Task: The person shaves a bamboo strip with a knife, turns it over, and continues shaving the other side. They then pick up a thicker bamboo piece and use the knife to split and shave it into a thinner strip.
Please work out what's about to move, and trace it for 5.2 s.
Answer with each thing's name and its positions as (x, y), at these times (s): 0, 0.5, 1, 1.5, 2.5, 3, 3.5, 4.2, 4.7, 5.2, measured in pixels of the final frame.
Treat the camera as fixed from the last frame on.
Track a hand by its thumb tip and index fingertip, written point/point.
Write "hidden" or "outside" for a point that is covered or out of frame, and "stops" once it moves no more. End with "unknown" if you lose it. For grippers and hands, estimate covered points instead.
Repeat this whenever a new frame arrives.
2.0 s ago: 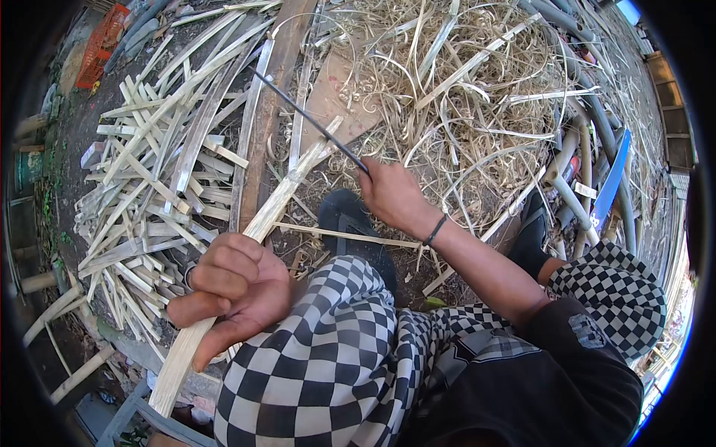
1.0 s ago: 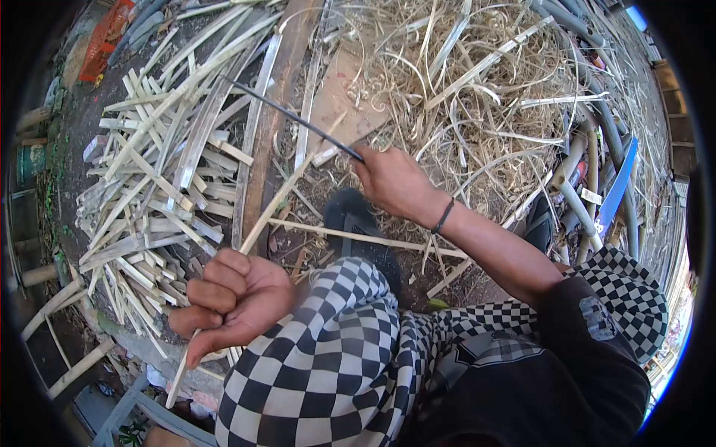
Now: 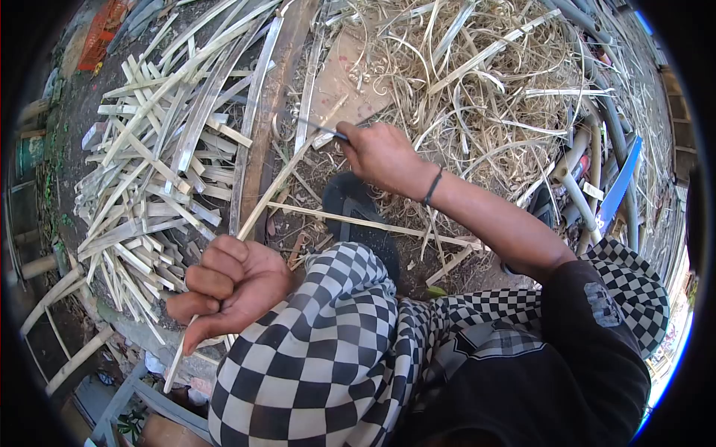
long dark-bladed knife: (308, 123) (294, 109) (323, 95) (304, 104) (308, 95) (312, 105) (281, 106) (327, 89) (321, 106) (334, 98)
long pale bamboo strip: (253, 218) (252, 214) (253, 212) (247, 210) (246, 213) (246, 211) stops
left hand: (183, 347)/(206, 298) (179, 347)/(202, 295) (182, 350)/(205, 297) (176, 346)/(199, 294) (172, 343)/(194, 291) (171, 344)/(194, 294) (172, 346)/(194, 291) (170, 340)/(194, 286) (172, 342)/(195, 289) (162, 354)/(190, 295)
right hand: (341, 142)/(347, 139) (347, 134)/(353, 130) (361, 123)/(369, 125) (357, 140)/(360, 137) (357, 125)/(362, 125) (353, 130)/(355, 131) (345, 138)/(347, 137) (357, 110)/(364, 108) (365, 134)/(371, 132) (370, 130)/(375, 131)

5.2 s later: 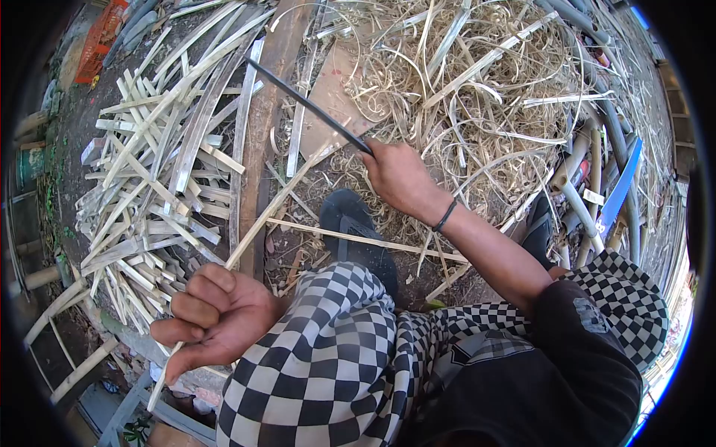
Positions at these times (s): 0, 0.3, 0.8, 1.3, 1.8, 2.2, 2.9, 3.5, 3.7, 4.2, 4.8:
long dark-bladed knife: (327, 118) (324, 80) (318, 105) (344, 116) (357, 127) (281, 130) (325, 111) (341, 109) (323, 121) (322, 129) (337, 128)
long pale bamboo strip: (244, 244) (241, 227) (238, 227) (238, 227) (239, 228) (248, 231) (248, 233) (251, 236) (248, 235) (267, 254) (266, 249)
left hand: (170, 382)/(193, 329) (144, 364)/(172, 308) (135, 370)/(170, 301) unknown
right hand: (363, 151)/(369, 151) (366, 132)/(375, 135) (366, 145)/(370, 144) (377, 143)/(382, 139) (381, 147)/(386, 148) (343, 166)/(351, 162) (347, 145)/(355, 150) (359, 136)/(365, 141) (358, 154)/(366, 156) (361, 155)/(367, 156) (367, 149)/(375, 149)

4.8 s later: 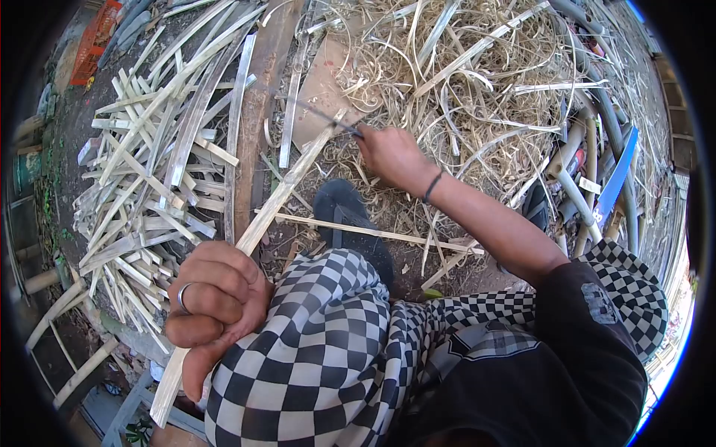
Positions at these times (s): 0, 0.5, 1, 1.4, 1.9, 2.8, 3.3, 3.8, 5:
long dark-bladed knife: (329, 118) (341, 111) (314, 112) (338, 105) (337, 111) (342, 105) (310, 114) (341, 102) (357, 109)
long pale bamboo strip: (255, 231) (260, 227) (257, 233) (257, 232) (238, 208) (242, 205) (242, 207) (246, 219) (240, 207)
left hand: (194, 392)/(219, 320) (200, 400)/(225, 321) (201, 400)/(224, 322) (197, 397)/(221, 321) (143, 356)/(178, 294) (150, 353)/(180, 294) (156, 358)/(186, 301) (170, 370)/(188, 307) (164, 373)/(179, 303)
right hand: (358, 137)/(367, 138) (368, 137)/(377, 141) (349, 135)/(357, 136) (365, 127)/(374, 131) (366, 141)/(376, 149) (363, 134)/(371, 135) (348, 148)/(353, 144) (361, 126)/(371, 129) (379, 136)/(382, 134)

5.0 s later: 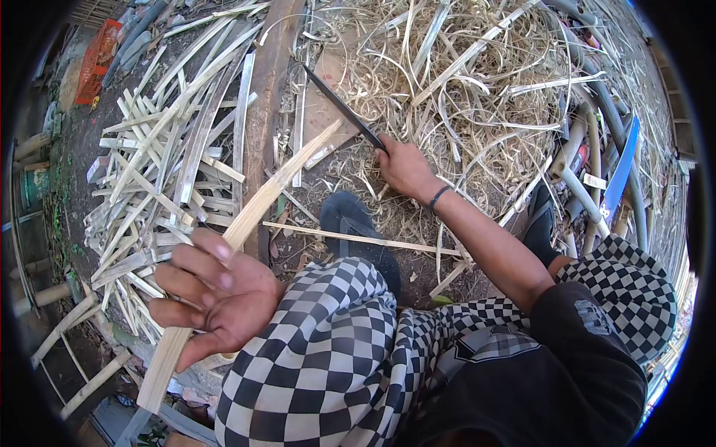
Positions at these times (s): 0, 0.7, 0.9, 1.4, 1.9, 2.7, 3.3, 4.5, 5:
long dark-bladed knife: (357, 122) (300, 126) (329, 114) (310, 102) (308, 118) (295, 125) (318, 114) (333, 113) (319, 120)
long pale bamboo strip: (244, 223) (265, 229) (264, 231) (256, 235) (258, 235) (261, 230) (263, 231) (265, 231) (272, 235)
left hand: (175, 377)/(189, 312) (202, 393)/(242, 320) (201, 392)/(244, 324) (198, 391)/(230, 320) (201, 389)/(234, 319) (205, 388)/(229, 320) (204, 383)/(237, 320) (198, 384)/(239, 319) (206, 380)/(252, 324)
right hand: (380, 147)/(383, 145) (351, 157)/(354, 147) (361, 147)/(364, 138) (353, 139)/(362, 135) (350, 154)/(356, 147) (344, 157)/(345, 151) (360, 141)/(364, 136) (372, 137)/(371, 130) (356, 138)/(361, 136)

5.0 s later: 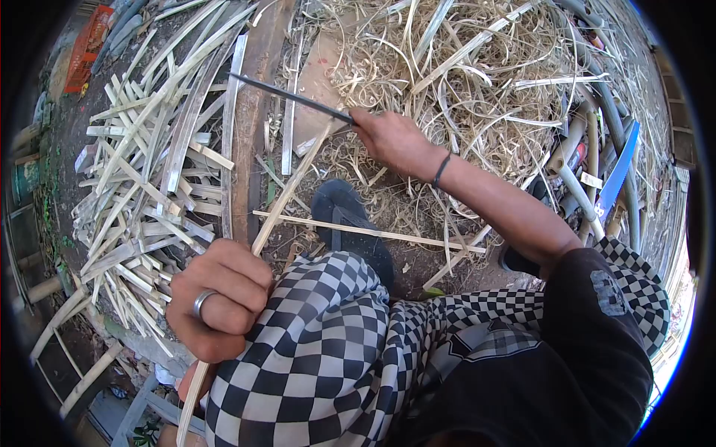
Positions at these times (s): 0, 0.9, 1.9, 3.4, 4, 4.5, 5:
long dark-bladed knife: (313, 105) (305, 108) (330, 99) (302, 115) (324, 99) (309, 105) (338, 100)
long pale bamboo strip: (263, 235) (265, 244) (257, 239) (248, 235) (249, 238) (249, 241) (213, 215)
left hand: (199, 394)/(243, 331) (174, 394)/(253, 335) (203, 390)/(236, 336) (205, 377)/(211, 328) (214, 371)/(228, 329) (193, 382)/(226, 328) (150, 360)/(165, 295)
right hand: (352, 125)/(357, 122) (352, 126)/(357, 118) (358, 123)/(362, 119) (345, 144)/(348, 137) (364, 135)/(363, 123) (344, 136)/(349, 128) (366, 122)/(373, 118)

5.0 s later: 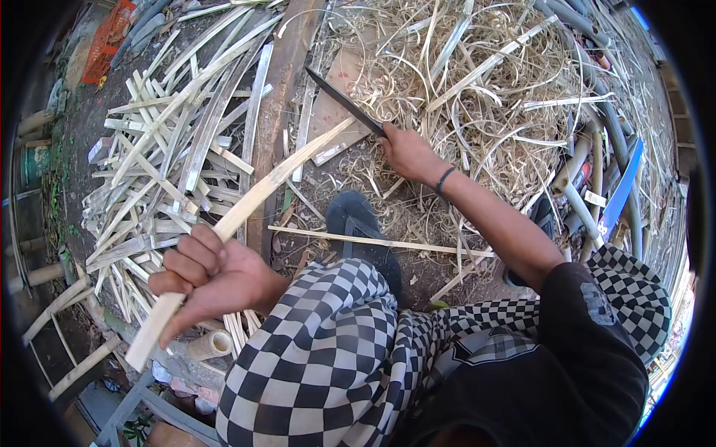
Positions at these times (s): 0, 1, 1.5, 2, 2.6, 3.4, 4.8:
long dark-bladed knife: (358, 114) (360, 137) stops
long pale bamboo strip: (241, 211) (197, 200) (201, 194) (215, 169) (214, 178) (195, 173) (264, 193)
left hand: (162, 347)/(186, 283) (94, 227)/(116, 218) (104, 223)/(116, 198) (184, 173)/(181, 152) (161, 187)/(158, 168) (161, 204)/(154, 195) (202, 221)/(220, 190)
right hand: (383, 136)/(389, 133) (330, 196)/(322, 178) (332, 190)/(327, 174) (339, 186)/(336, 172) (350, 156)/(328, 171) (332, 259)/(327, 252) (388, 102)/(385, 110)

